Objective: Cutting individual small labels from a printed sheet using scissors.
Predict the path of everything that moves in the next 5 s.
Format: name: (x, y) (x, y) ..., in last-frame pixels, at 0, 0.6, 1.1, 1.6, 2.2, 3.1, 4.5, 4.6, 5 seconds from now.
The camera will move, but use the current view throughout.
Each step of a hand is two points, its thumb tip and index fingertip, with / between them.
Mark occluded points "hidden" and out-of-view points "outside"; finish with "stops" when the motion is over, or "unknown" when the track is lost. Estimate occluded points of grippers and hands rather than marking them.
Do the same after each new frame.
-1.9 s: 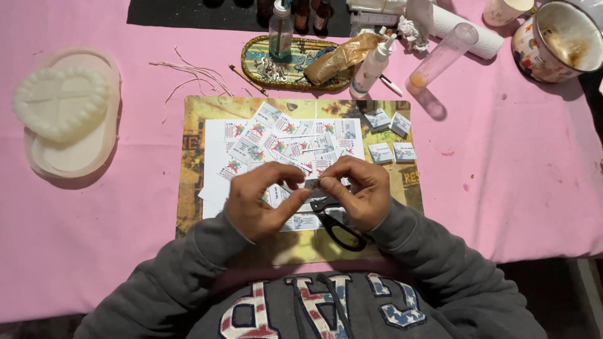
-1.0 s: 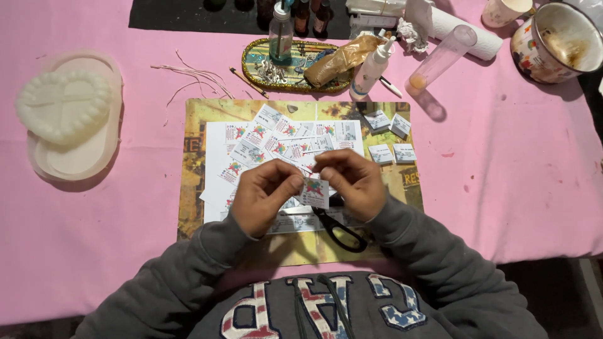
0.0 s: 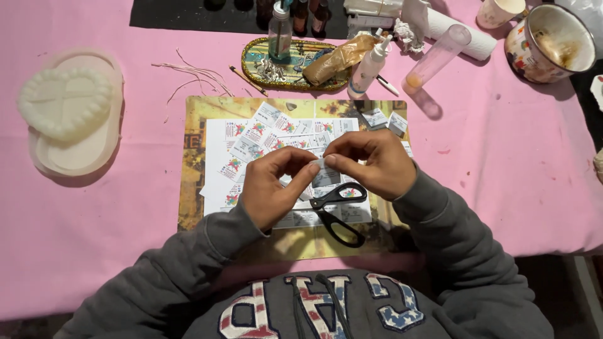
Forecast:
small folded printed label: (325, 173) (332, 166) (318, 169) (350, 162) (365, 167) (390, 174) stops
rectangular printed label with flower logo: (323, 164) (323, 164) (323, 164) (323, 164) (323, 164) hidden (302, 165) stops
left hand: (315, 168)/(314, 163) (297, 154)/(297, 155) (308, 158)/(307, 161) (309, 158)/(309, 160) (289, 150)/(287, 154) (293, 158)/(290, 161) (298, 172)/(301, 167) (297, 171)/(298, 165) (295, 171)/(294, 158)
right hand: (332, 159)/(329, 156) (336, 152)/(337, 153) (350, 151)/(348, 151) (362, 161)/(361, 163) (370, 164)/(388, 164) (318, 193)/(326, 167) (337, 220)/(338, 203) (340, 224)/(337, 201) (344, 224)/(347, 209)

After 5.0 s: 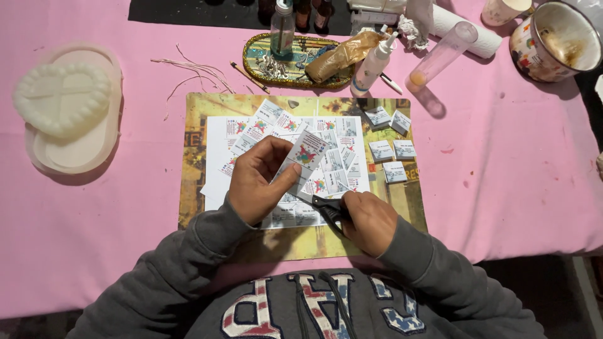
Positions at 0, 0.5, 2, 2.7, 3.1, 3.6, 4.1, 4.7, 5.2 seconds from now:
black-handled scissors: (319, 202) (360, 191) (329, 183) stops
rectangular printed label with flower logo: (301, 162) (299, 160) (287, 163) stops
left hand: (299, 168)/(297, 155) (291, 166)/(288, 147) (284, 167)/(279, 153) (287, 169)/(283, 155) stops
right hand: (346, 222)/(349, 207) (363, 213)/(363, 188) (340, 220)/(315, 202) (332, 221)/(315, 202) stops

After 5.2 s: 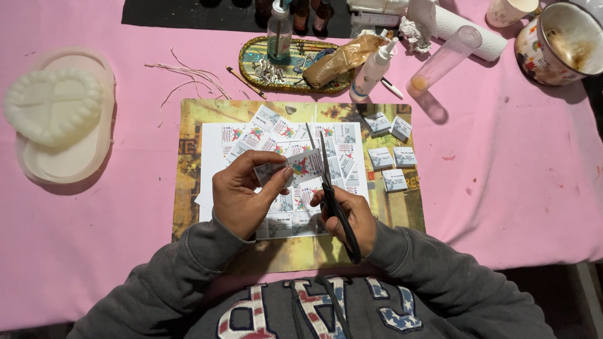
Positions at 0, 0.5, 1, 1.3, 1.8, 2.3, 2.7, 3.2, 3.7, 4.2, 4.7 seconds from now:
black-handled scissors: (328, 189) (328, 190) (328, 190) (328, 189) (329, 190) (338, 181) (337, 182) (322, 194) stops
rectangular printed label with flower logo: (290, 169) (287, 168) (286, 167) (286, 166) (287, 166) (285, 165) (291, 160) (290, 152) stops
left hand: (288, 175)/(284, 161) (285, 173)/(281, 160) (285, 173)/(281, 159) (285, 173)/(281, 159) (285, 173)/(281, 158) (281, 168)/(269, 151) (280, 171)/(289, 165) (291, 175)/(292, 156) stops
right hand: (330, 223)/(315, 203) (329, 224)/(318, 207) (325, 225)/(320, 212) (322, 221)/(321, 212) (318, 220)/(323, 212) (332, 208)/(325, 203) (333, 208)/(323, 202) (326, 228)/(311, 211) (326, 228)/(312, 212) (324, 229)/(315, 213) (315, 225)/(316, 213)

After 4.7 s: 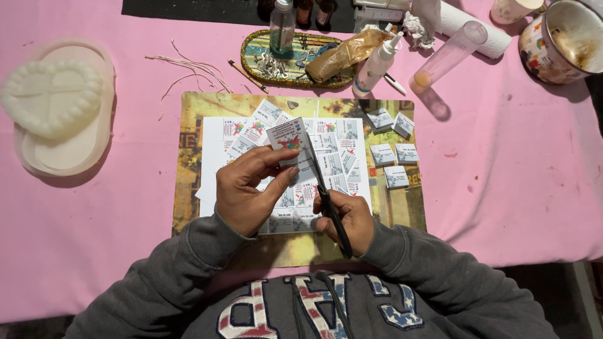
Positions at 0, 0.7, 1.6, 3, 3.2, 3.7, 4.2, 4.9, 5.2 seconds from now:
black-handled scissors: (323, 192) (323, 191) (325, 192) (336, 184) (350, 174) (372, 172) (331, 186) stops
rectangular printed label with flower logo: (292, 152) (294, 151) (301, 160) (302, 161) (299, 160) (307, 179) (289, 163) (293, 166) (295, 167)
left hand: (294, 174)/(296, 154) (295, 177)/(291, 143) (299, 183)/(297, 147) (301, 185)/(299, 151) (299, 181)/(296, 153) (304, 185)/(284, 156) (288, 170)/(287, 165) (293, 172)/(291, 168) (293, 173)/(292, 170)
right hand: (315, 222)/(316, 210) (314, 224)/(318, 214) (314, 221)/(317, 212) (327, 209)/(322, 207) (334, 198)/(326, 188) (332, 195)/(344, 177) (335, 218)/(317, 199) (334, 222)/(314, 204) (333, 222)/(314, 204)

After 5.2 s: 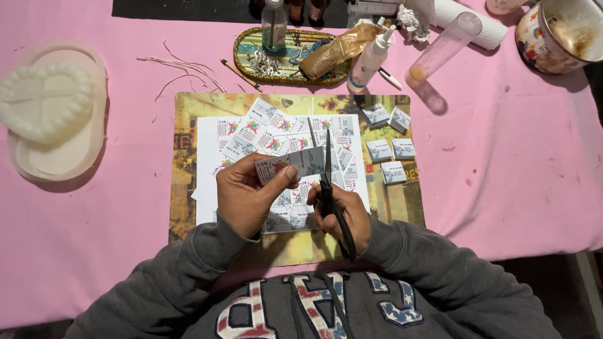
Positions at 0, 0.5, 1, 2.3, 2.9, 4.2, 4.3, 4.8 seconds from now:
black-handled scissors: (326, 186) (326, 186) (326, 185) (326, 186) (343, 180) (323, 191) stops
rectangular printed label with flower logo: (290, 166) (290, 166) (290, 166) (287, 163) (286, 163) (290, 149) stops
left hand: (289, 172)/(287, 169) (289, 173)/(287, 169) (289, 172)/(287, 168) (286, 171)/(285, 165) (286, 170)/(284, 161) (289, 175)/(285, 148) stops

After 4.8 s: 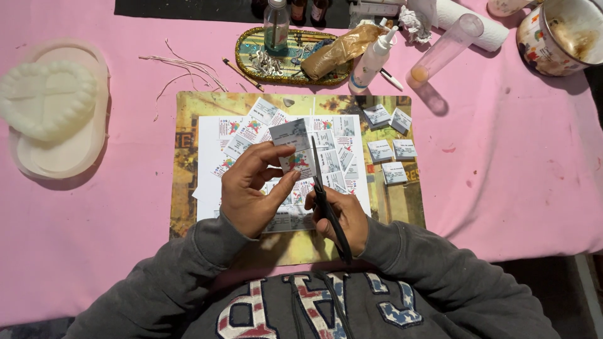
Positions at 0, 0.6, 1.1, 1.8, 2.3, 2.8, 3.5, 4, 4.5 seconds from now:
rectangular printed label with flower logo: (293, 151) (295, 152) (295, 152) (293, 150) (292, 149) (292, 150) (300, 156) (303, 159) (305, 162)
left hand: (295, 177)/(291, 150) (296, 177)/(294, 152) (297, 177)/(294, 152) (295, 176)/(291, 150) (294, 176)/(289, 148) (296, 178)/(291, 150) (300, 183)/(298, 155) (304, 187)/(302, 159) (305, 187)/(304, 161)
right hand: (321, 225)/(309, 204) (319, 223)/(309, 203) (320, 223)/(309, 200) (318, 224)/(310, 204) (312, 220)/(311, 206) (310, 219)/(313, 212) (312, 216)/(316, 212) stops

